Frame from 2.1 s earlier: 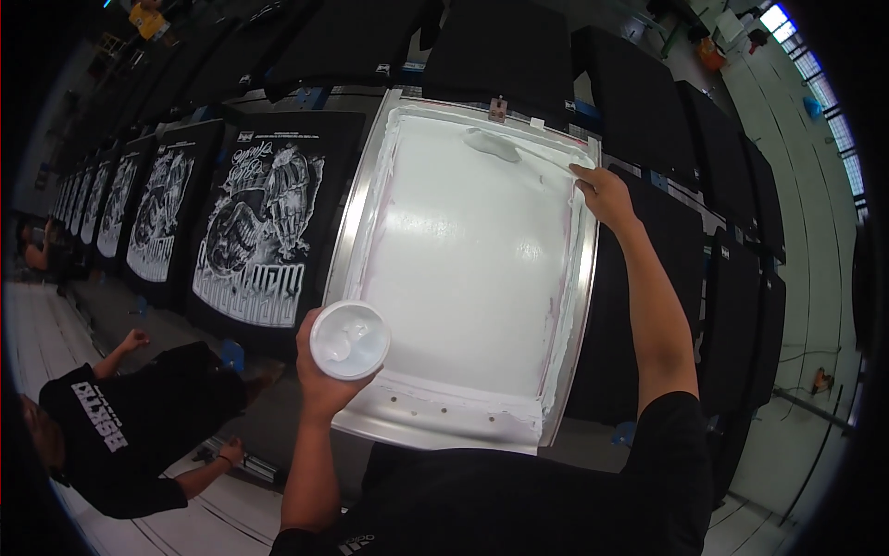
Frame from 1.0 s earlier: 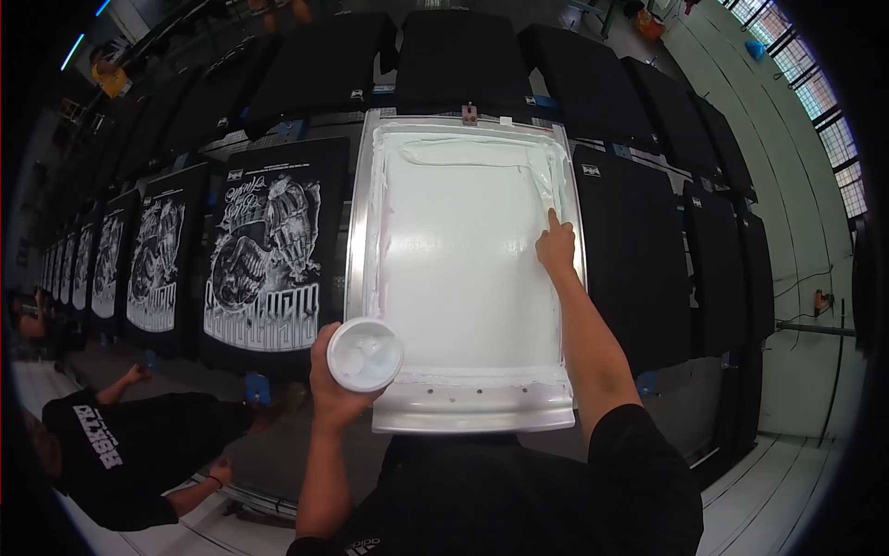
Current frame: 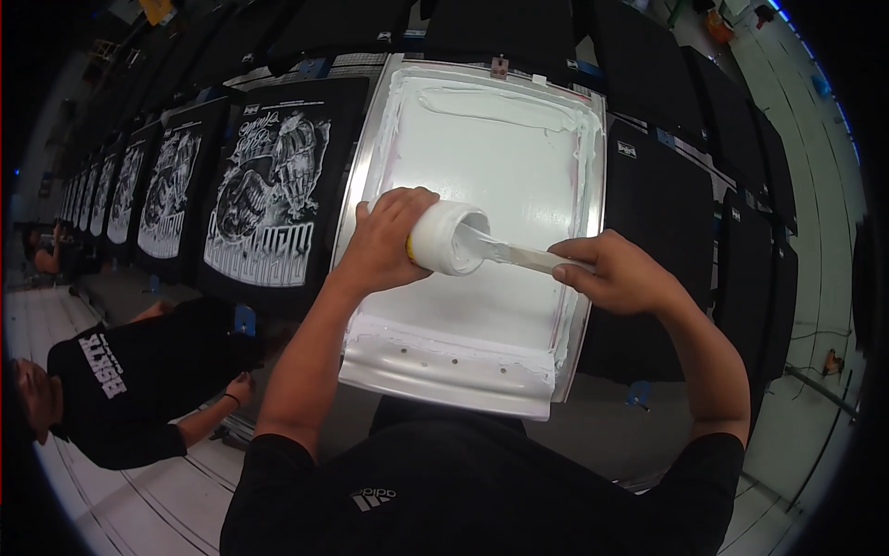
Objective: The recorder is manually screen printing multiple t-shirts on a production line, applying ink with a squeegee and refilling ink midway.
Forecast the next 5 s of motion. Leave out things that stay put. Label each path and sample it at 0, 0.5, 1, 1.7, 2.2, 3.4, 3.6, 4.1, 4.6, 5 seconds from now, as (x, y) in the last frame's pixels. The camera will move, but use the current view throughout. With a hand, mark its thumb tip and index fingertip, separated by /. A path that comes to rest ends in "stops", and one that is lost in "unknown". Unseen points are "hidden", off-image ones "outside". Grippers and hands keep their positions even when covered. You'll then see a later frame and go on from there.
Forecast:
white plastic ink tub with yellow label: (447, 238) (399, 200) (396, 201) (330, 279) (261, 319) (362, 322) (266, 377) (137, 432) (168, 438) (166, 441)
long ink-covered spatula: (525, 257) (502, 246) (544, 136) (536, 136) (502, 137) (376, 334) (259, 372) (92, 423) (122, 432) (121, 435)
left hand: (432, 268)/(439, 204) (412, 229)/(375, 177) (415, 231)/(368, 182) (361, 317)/(311, 253) (312, 347)/(257, 292) (375, 331)/(334, 282) (319, 382)/(258, 337) (160, 407)/(134, 405) (178, 417)/(157, 419) (168, 420)/(151, 425)
right hand: (565, 274)/(553, 266) (581, 267)/(563, 269) (607, 177)/(598, 161) (557, 184)/(560, 167) (492, 182)/(507, 169) (471, 328)/(431, 295) (425, 421)/(391, 336) (464, 436)/(462, 420) (471, 420)/(468, 415) (486, 397)/(478, 394)

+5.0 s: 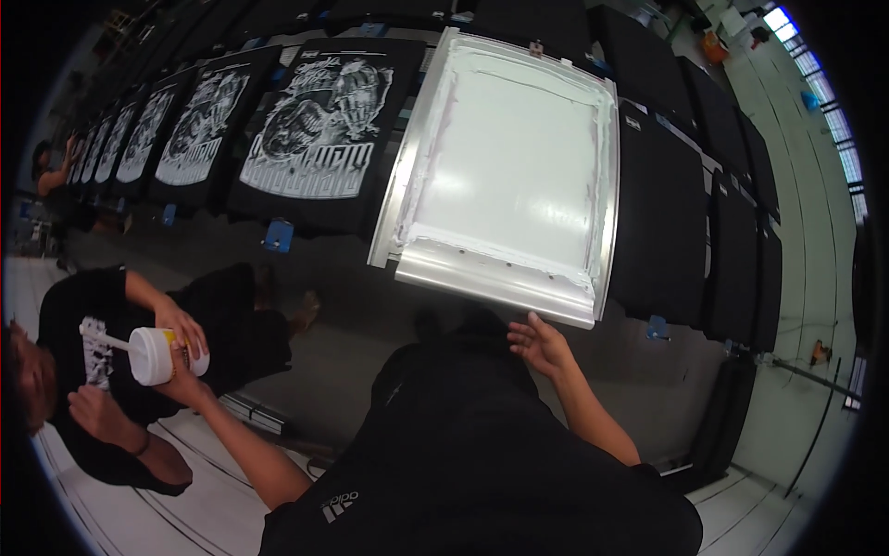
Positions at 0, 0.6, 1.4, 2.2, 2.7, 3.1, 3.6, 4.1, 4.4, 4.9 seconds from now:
white plastic ink tub with yellow label: (167, 356) (109, 261) hidden hidden hidden hidden hidden hidden hidden hidden
long ink-covered spatula: (110, 341) (68, 250) hidden hidden hidden hidden hidden hidden hidden hidden
wide aluminium squeegee: (497, 281) (500, 280) (530, 39) (529, 96) (510, 242) (535, 91) (531, 73) (512, 234) (505, 261) (524, 129)
left hand: (169, 342)/(146, 351) (408, 260)/(416, 278) (491, 320)/(480, 333) (491, 319)/(481, 333) (492, 315)/(486, 325) (486, 320)/(463, 329) (469, 71)/(477, 56) (417, 233)/(426, 214) (413, 261)/(423, 244) (447, 121)/(455, 109)
right hand: (531, 315)/(519, 319) (529, 295)/(520, 293) (575, 73)/(572, 64) (562, 107)/(548, 98) (551, 259)/(540, 240) (562, 108)/(555, 97) (592, 104)/(587, 96) (597, 271)/(587, 252) (587, 303)/(576, 282) (593, 164)/(585, 150)

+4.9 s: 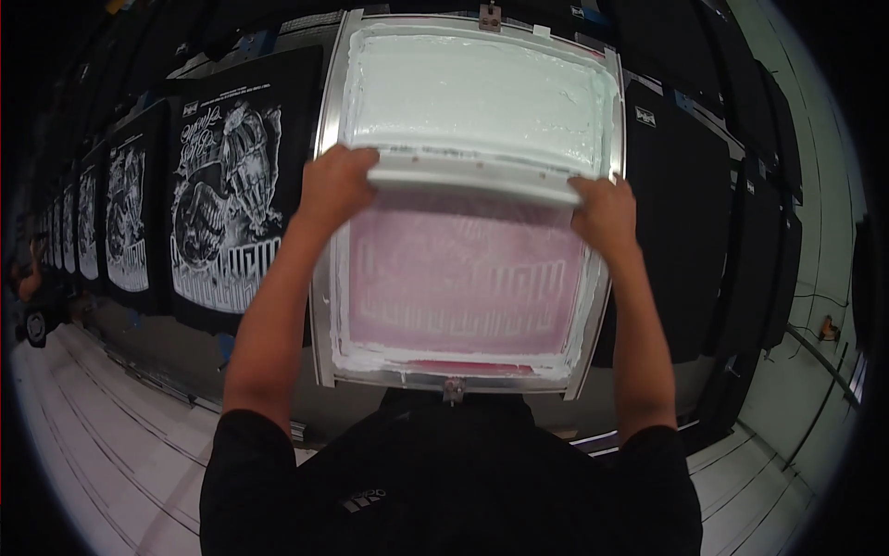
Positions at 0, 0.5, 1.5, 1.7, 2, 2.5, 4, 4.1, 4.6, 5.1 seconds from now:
wide aluminium squeegee: (475, 179) (476, 115) (486, 99) (490, 58) (467, 302) (460, 371) (472, 47) (477, 60) (458, 380) (460, 354)
left hand: (363, 182)/(370, 160) (368, 133)/(357, 108) (386, 104)/(385, 85) (395, 63)/(389, 45) (351, 296)/(350, 275) (361, 372)/(371, 360) (456, 405)/(442, 414) (458, 403)/(445, 410) (460, 391)/(457, 385) (392, 390)/(382, 389)
right hand: (584, 206)/(573, 185) (604, 161)/(592, 139) (590, 136)/(579, 116) (593, 89)/(578, 67) (596, 312)/(580, 289) (554, 384)/(548, 362) (532, 55)/(512, 36) (542, 84)/(519, 64) (508, 398)/(494, 381) (577, 382)/(579, 361)

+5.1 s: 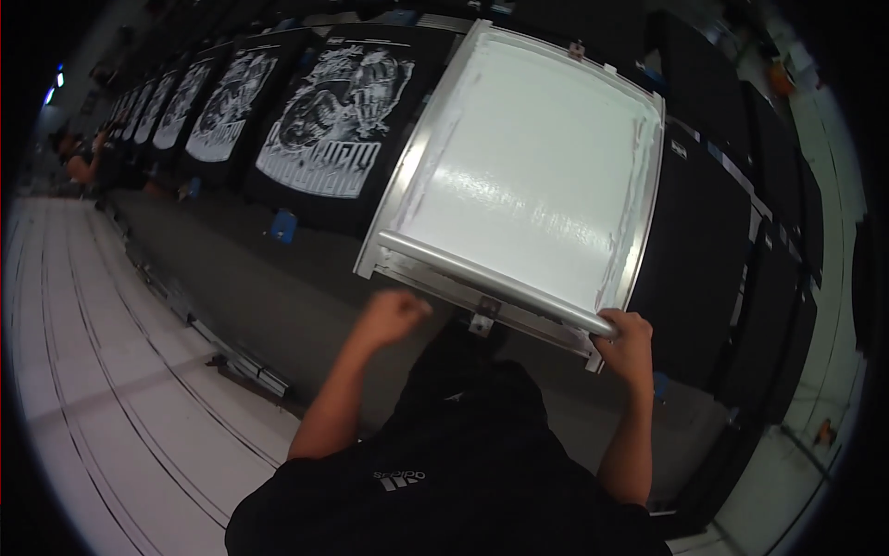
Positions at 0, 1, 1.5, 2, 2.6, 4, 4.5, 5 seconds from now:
wide aluminium squeegee: (493, 285) (667, 350) (669, 334) (663, 337) (698, 327) (668, 384) (706, 206) (700, 299)
aluminium printing screen with pink mesh: (528, 183) (656, 254) (648, 254) (646, 252) (641, 259) stops
left hand: (421, 300)/(409, 304) (577, 294)/(563, 282) (581, 286)/(571, 275) (583, 286)/(572, 275) (656, 300)/(660, 288) (612, 373)/(624, 360) (660, 178)/(661, 165) (649, 271)/(652, 257)
right hand: (594, 337)/(598, 314) (722, 382)/(727, 372) (725, 365)/(727, 355) (718, 368)/(722, 358) (734, 360)/(731, 348) (705, 402)/(705, 385) (743, 248)/(739, 232) (742, 327)/(739, 312)

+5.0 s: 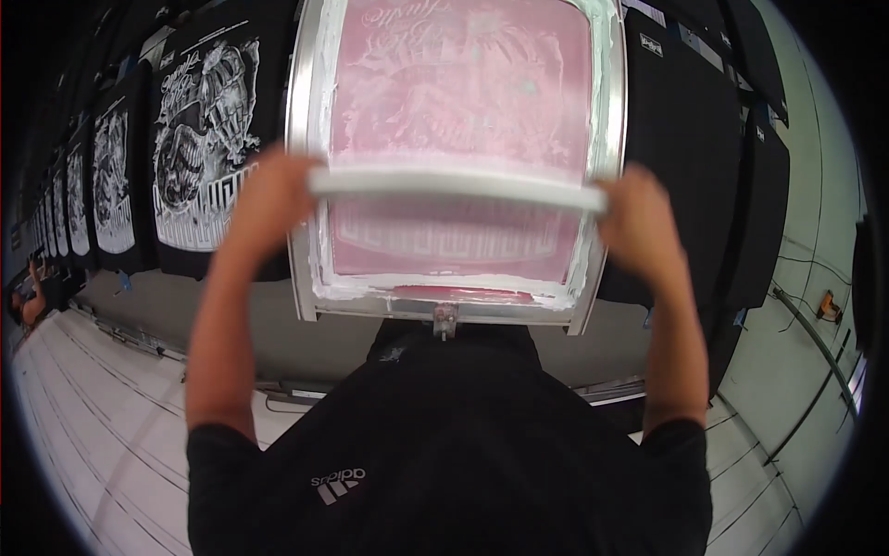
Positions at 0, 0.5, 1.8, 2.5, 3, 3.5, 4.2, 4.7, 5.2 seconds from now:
wide aluminium squeegee: (458, 185) (452, 307) (453, 316) outside outside (456, 7) (464, 243) (463, 0) (464, 134)
aluminium printing screen with pink mesh: (458, 136) (458, 136) (458, 136) (458, 136) (470, 125) (469, 126) (472, 105) (464, 130) (464, 130)
left hand: (325, 186)/(324, 164) (342, 312)/(348, 293) (340, 317)/(349, 300) outside (442, 344)/(439, 353) (453, 338)/(450, 350) (449, 332)/(447, 333) (402, 71)/(387, 44) (347, 149)/(354, 119)
right hand: (610, 209)/(596, 181) (566, 323)/(556, 298) (564, 329)/(555, 303) outside outside (546, 18)/outside (535, 276)/(516, 254) (523, 12)/outside (587, 158)/(579, 145)

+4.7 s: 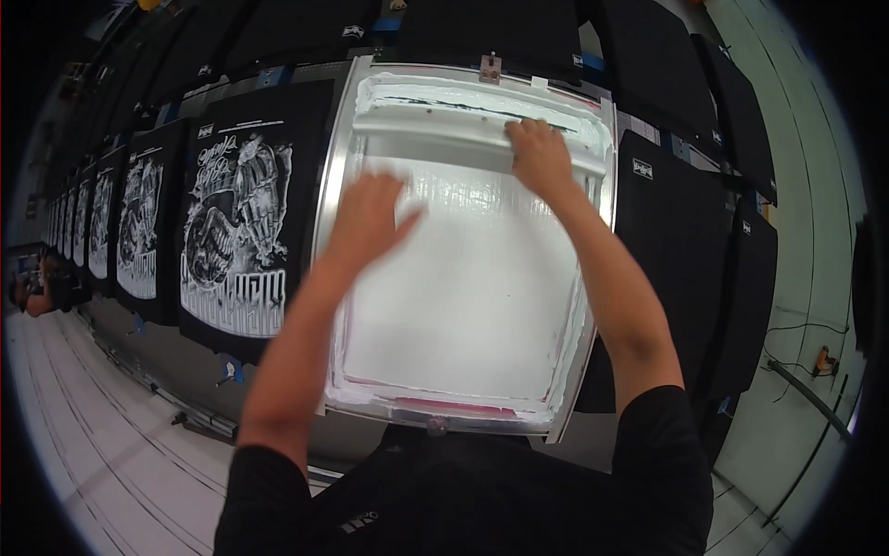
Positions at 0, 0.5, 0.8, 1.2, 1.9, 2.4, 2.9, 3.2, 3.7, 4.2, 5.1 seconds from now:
wide aluminium squeegee: (476, 132) (466, 270) (443, 417) (444, 419) (494, 119) (448, 413) (477, 222) (496, 104) (486, 72) (473, 83) (440, 428)
left hand: (418, 211)/(406, 184) (365, 272)/(373, 247) (345, 409)/(349, 395) (351, 410)/(356, 399) (401, 123)/(391, 107) (354, 410)/(358, 398) (374, 221)/(380, 202) (403, 104)/(398, 88) (417, 394)/(408, 382) (441, 445)/(443, 449) (440, 430)/(437, 416)
right hand: (528, 146)/(515, 124) (572, 290)/(566, 278) (552, 431)/(545, 416) (545, 436)/(535, 417) (600, 155)/(589, 137) (554, 432)/(544, 412) (587, 259)/(578, 235) (597, 140)/(585, 121) (607, 110)/(595, 89) (557, 100)/(541, 82) (488, 447)/(474, 431)

